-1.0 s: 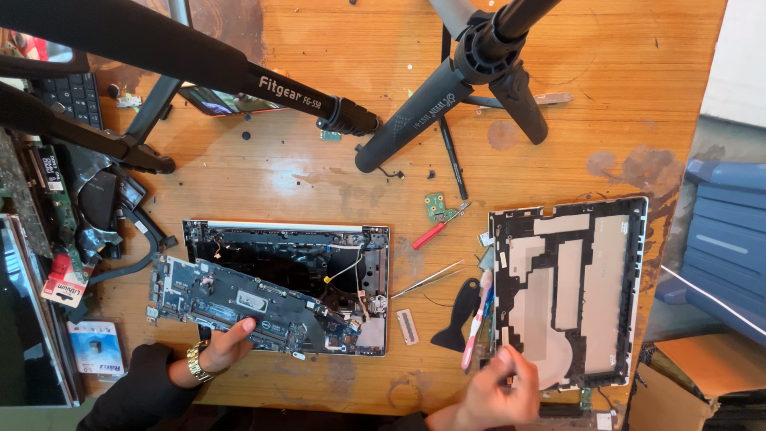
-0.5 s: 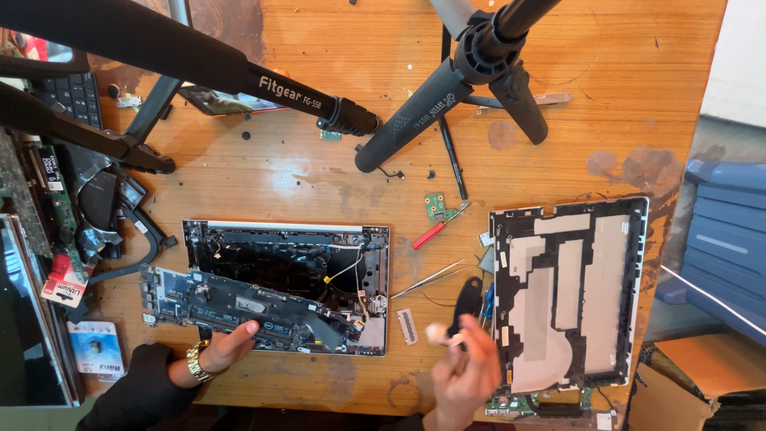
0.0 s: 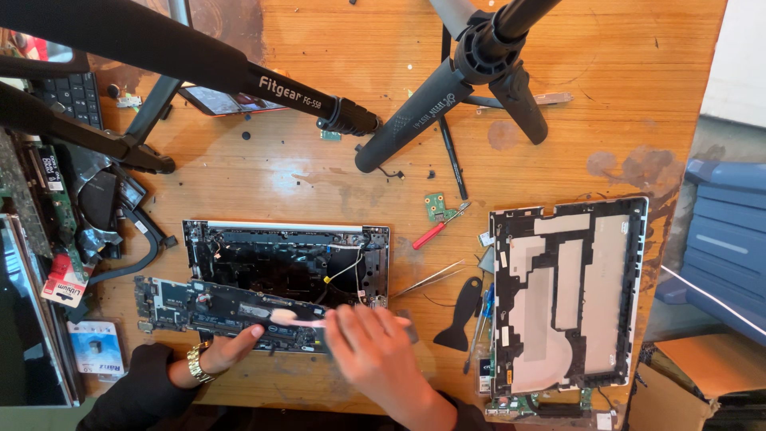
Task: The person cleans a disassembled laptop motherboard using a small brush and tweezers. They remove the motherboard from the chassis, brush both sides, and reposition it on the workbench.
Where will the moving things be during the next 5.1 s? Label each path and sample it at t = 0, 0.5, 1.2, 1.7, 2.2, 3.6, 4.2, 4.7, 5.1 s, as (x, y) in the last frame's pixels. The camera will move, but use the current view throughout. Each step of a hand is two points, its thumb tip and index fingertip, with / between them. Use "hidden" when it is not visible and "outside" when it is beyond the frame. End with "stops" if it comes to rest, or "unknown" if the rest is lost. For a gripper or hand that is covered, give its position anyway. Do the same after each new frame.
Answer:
pink toothbrush: (329, 323) (312, 353) (312, 345) (340, 339) (331, 341) (326, 343) (323, 342) (341, 339) (325, 345)
right hand: (342, 333)/(336, 315) (323, 358)/(326, 342) (324, 351)/(328, 337) (338, 350)/(347, 341) (337, 349)/(344, 335) (333, 347)/(341, 337) (329, 346)/(338, 335) (340, 346)/(350, 335) (336, 349)/(344, 337)

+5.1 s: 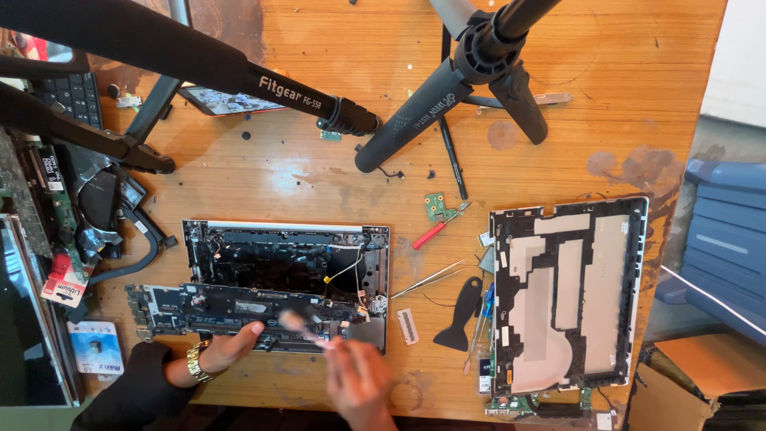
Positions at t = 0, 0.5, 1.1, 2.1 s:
pink toothbrush: (324, 345) (355, 339) (339, 349) (336, 353)
right hand: (335, 349)/(343, 338) (349, 345)/(358, 334) (334, 357)/(343, 345) (339, 359)/(348, 343)

